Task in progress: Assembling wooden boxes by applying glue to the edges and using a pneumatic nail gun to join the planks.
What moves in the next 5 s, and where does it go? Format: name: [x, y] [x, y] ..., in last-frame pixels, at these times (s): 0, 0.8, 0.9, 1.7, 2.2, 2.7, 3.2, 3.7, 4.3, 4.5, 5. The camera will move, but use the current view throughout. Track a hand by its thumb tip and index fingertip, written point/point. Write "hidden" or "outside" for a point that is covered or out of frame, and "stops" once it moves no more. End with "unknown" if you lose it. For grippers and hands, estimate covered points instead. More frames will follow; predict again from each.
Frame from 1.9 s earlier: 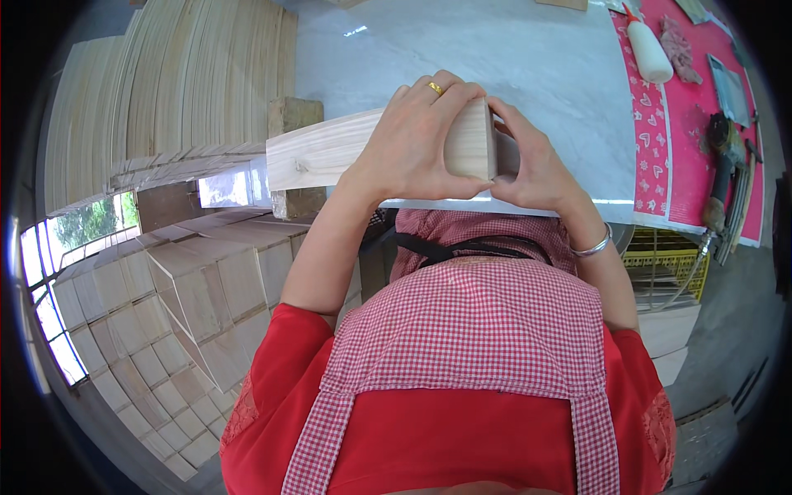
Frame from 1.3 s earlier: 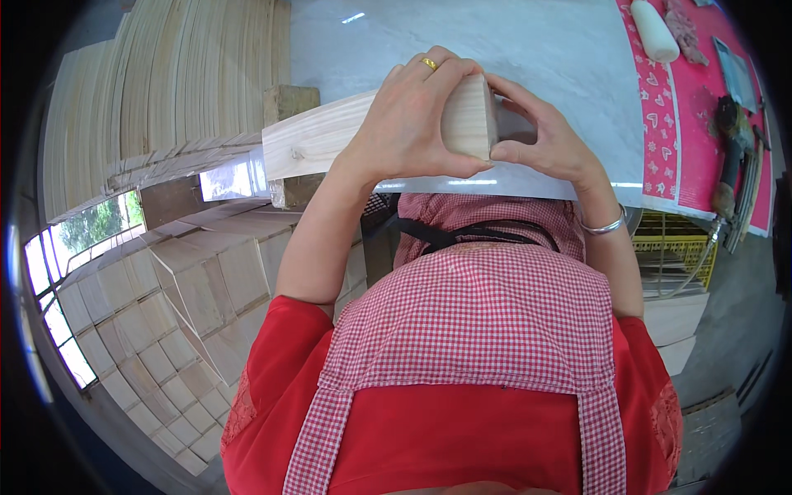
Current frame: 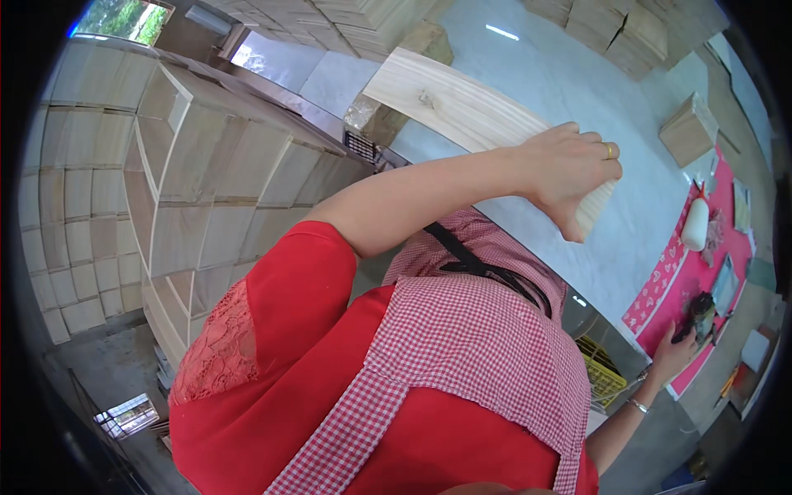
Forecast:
long wooden plank with a knot: [495, 126] [497, 117] [499, 118] [496, 122] [494, 122] [492, 124] [496, 131] [556, 115] [559, 140] [530, 143] [530, 149]
pneumatic nail gun: [695, 322] [705, 302] [696, 299] [663, 272] [680, 226] [676, 206] [710, 272] [684, 306] [685, 318] stops
left hand: [571, 229]/[609, 178] [575, 221]/[613, 170] [572, 219]/[614, 171] [574, 218]/[612, 171] [577, 221]/[599, 171] [571, 228]/[602, 171] [559, 176]/[580, 115] [588, 110]/[574, 103] [527, 145]/[528, 139] [499, 151]/[500, 143] [551, 268]/[556, 250]
right hand: [678, 322]/[699, 327] [681, 332]/[688, 325] [679, 321]/[692, 308] [645, 314]/[665, 275] [671, 263]/[687, 232] [669, 246]/[684, 216] [690, 301]/[702, 291] [668, 325]/[689, 316] [670, 150]/[709, 172] [659, 117]/[701, 151] [672, 168]/[709, 172]

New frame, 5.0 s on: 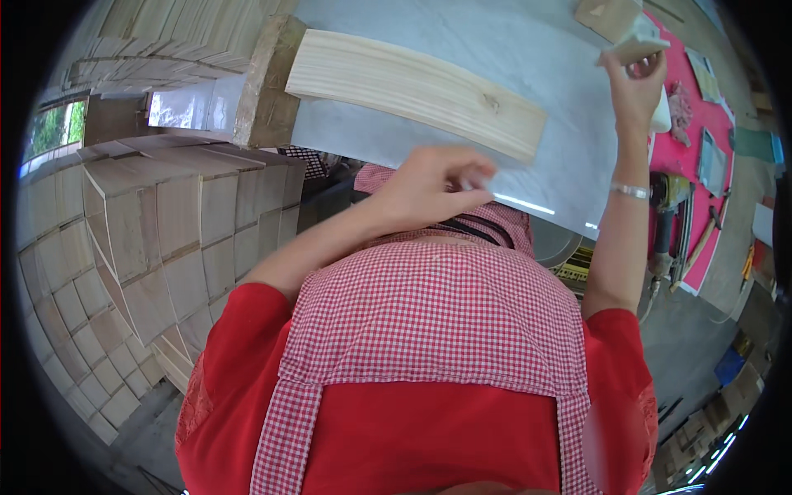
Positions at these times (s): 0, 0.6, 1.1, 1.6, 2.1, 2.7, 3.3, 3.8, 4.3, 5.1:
small square wooden end piece: [635, 52] [562, 153] [542, 141] [541, 142] [538, 142] [543, 140] [549, 142] [556, 146] [536, 142] hidden
left hand: [485, 201]/[491, 179] [512, 171]/[552, 105] [516, 170]/[558, 99] [518, 173]/[554, 101] [514, 174]/[551, 101] [515, 167]/[550, 96] [510, 171]/[546, 97] [519, 168]/[552, 98] [514, 172]/[544, 98] [533, 163]/[564, 97]
right hand: [601, 50]/[649, 43] [540, 184]/[577, 119] [517, 171]/[550, 105] [516, 172]/[548, 105] [516, 173]/[546, 106] [502, 226]/[538, 168] [528, 178]/[578, 119] [534, 253]/[559, 186] [675, 220]/[685, 225] [667, 242]/[674, 231]

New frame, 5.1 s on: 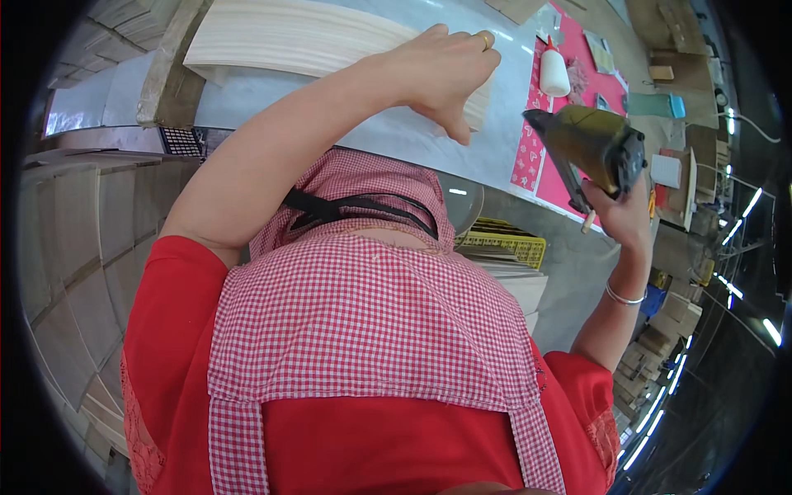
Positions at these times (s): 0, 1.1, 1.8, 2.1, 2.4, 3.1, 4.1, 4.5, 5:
long wooden plank with a knot: [340, 43] [339, 42] [338, 46] [338, 46] [345, 39] [388, 82] [396, 78] stops
small square wooden end piece: [212, 73] [213, 73] [211, 74] [211, 74] [208, 68] [248, 46] [304, 41] [304, 44] [308, 47]
small square wooden end piece: hidden hidden hidden hidden [445, 139] [492, 104] [529, 108] [543, 111] [546, 114]
pneumatic nail gun: [594, 151] [579, 144] [579, 91] [577, 88] [614, 123] [579, 150] stops
white glue bottle with red nozzle: [553, 72] [553, 72] [553, 72] [553, 72] [553, 72] [553, 72] [475, 64] [382, 61] [374, 39]
left hand: [452, 125]/[482, 65] [458, 123]/[475, 67] [461, 129]/[468, 74] [459, 133]/[470, 71] [437, 85]/[438, 18] [393, 121]/[396, 102] [431, 114]/[428, 66] [435, 110]/[436, 64] [435, 111]/[437, 71]
right hand: [586, 181]/[589, 172] [569, 173]/[577, 137] [567, 124]/[577, 97] [568, 121]/[575, 96] [596, 155]/[603, 144] [577, 144]/[592, 141] [500, 75]/[521, 57] [392, 91]/[434, 31] [387, 76]/[423, 9]

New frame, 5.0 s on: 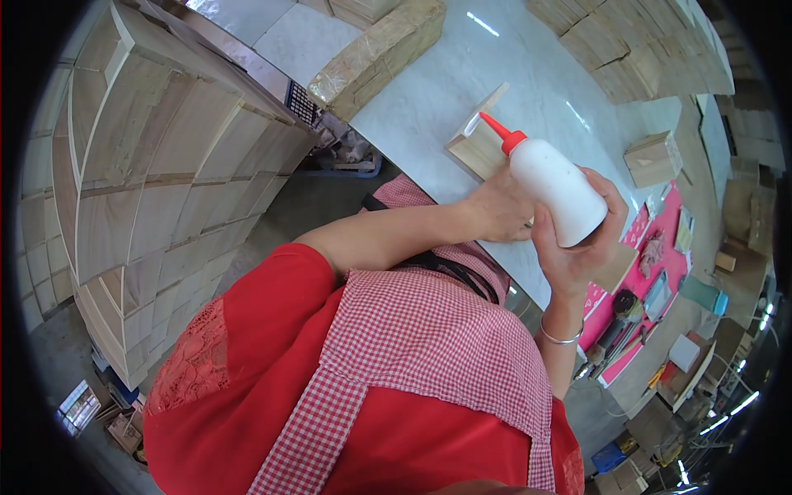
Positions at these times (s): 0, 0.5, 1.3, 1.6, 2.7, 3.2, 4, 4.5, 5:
long wooden plank with a knot: [527, 196] [534, 193] [510, 167] [506, 165] [496, 157] [516, 176] stops
small square wooden end piece: [478, 119] [480, 118] [413, 54] [407, 55] [389, 56] [455, 83] stops
small square wooden end piece: [615, 266] [614, 266] [577, 235] [574, 232] [566, 222] [589, 246] stops
white glue bottle with red nozzle: [556, 189] [580, 158] [622, 329] [621, 324] [642, 259] [629, 225] [644, 243] stops
left hand: [540, 230]/[559, 198] [535, 238]/[558, 192] [500, 198]/[530, 154] unknown
right hand: [537, 206]/[593, 175] [561, 171]/[614, 149] [636, 345]/[649, 324] [634, 334]/[648, 316] [642, 265]/[651, 275] [635, 234]/[642, 242] [653, 258]/[662, 260] [678, 255]/[682, 238] [682, 264]/[677, 233]

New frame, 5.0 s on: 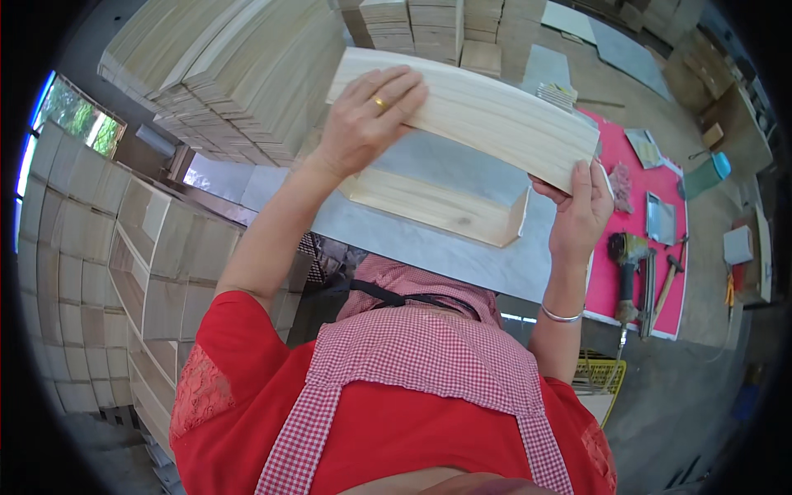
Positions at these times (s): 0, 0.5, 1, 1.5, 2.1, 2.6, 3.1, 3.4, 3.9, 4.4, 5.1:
small square wooden end piece: [516, 218] [516, 218] [516, 218] [499, 210] [501, 211] [501, 212] [503, 212] [507, 209] [506, 208] [510, 212] hidden
long pale wooden plank: [468, 109] [449, 148] [414, 165] [411, 184] [424, 180] stops
left hand: [412, 122]/[426, 88] [544, 220]/[573, 155] [500, 215]/[521, 150] [476, 236]/[495, 178] [485, 234]/[505, 179] stops
right hand: [580, 160]/[563, 145] [567, 194]/[557, 172] [545, 236]/[566, 198] [484, 246]/[506, 188] [482, 245]/[504, 188] [482, 245]/[503, 189] [480, 244]/[506, 191] [473, 264]/[507, 222] [477, 261]/[506, 222] [475, 243]/[519, 192] [574, 269]/[580, 265]

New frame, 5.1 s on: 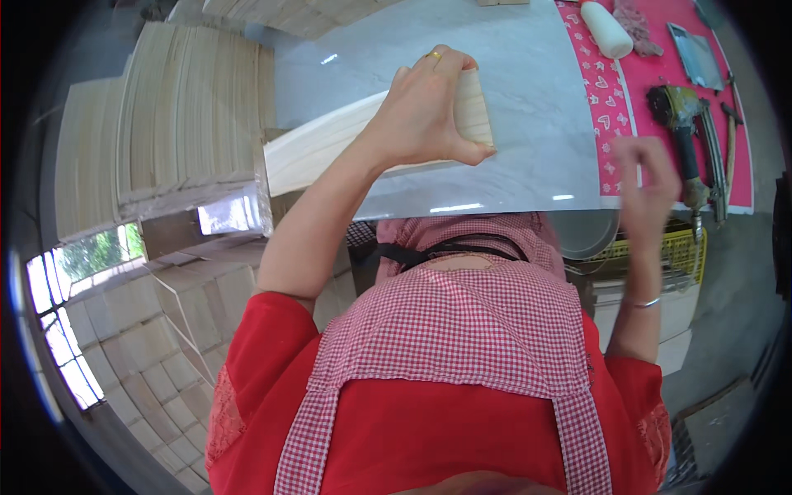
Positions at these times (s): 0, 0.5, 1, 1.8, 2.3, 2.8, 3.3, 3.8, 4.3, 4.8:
pneumatic nail gun: [681, 124] [689, 108] [631, 109] [662, 126] [657, 148] [657, 148] [670, 125] [681, 97] [599, 118] [571, 104]
long pale wooden plank: [374, 130] [377, 124] [380, 114] [374, 121] [376, 123] [374, 121] [375, 122] [375, 116] [378, 110] [376, 105]
left hand: [482, 148]/[466, 69] [496, 138]/[485, 56] [500, 130]/[491, 52] [493, 127]/[478, 54] [491, 133]/[474, 54] [494, 135]/[476, 52] [495, 131]/[480, 55] [501, 130]/[487, 51] [501, 133]/[491, 54] [504, 130]/[493, 55]
right hand: [616, 152]/[622, 145] [688, 135]/[702, 122] [642, 142]/[648, 111] [655, 117]/[667, 93] [506, 142]/[509, 128] [505, 139]/[505, 130] [676, 151]/[700, 135] [686, 132]/[695, 109] [614, 161]/[613, 103] [596, 150]/[593, 92]

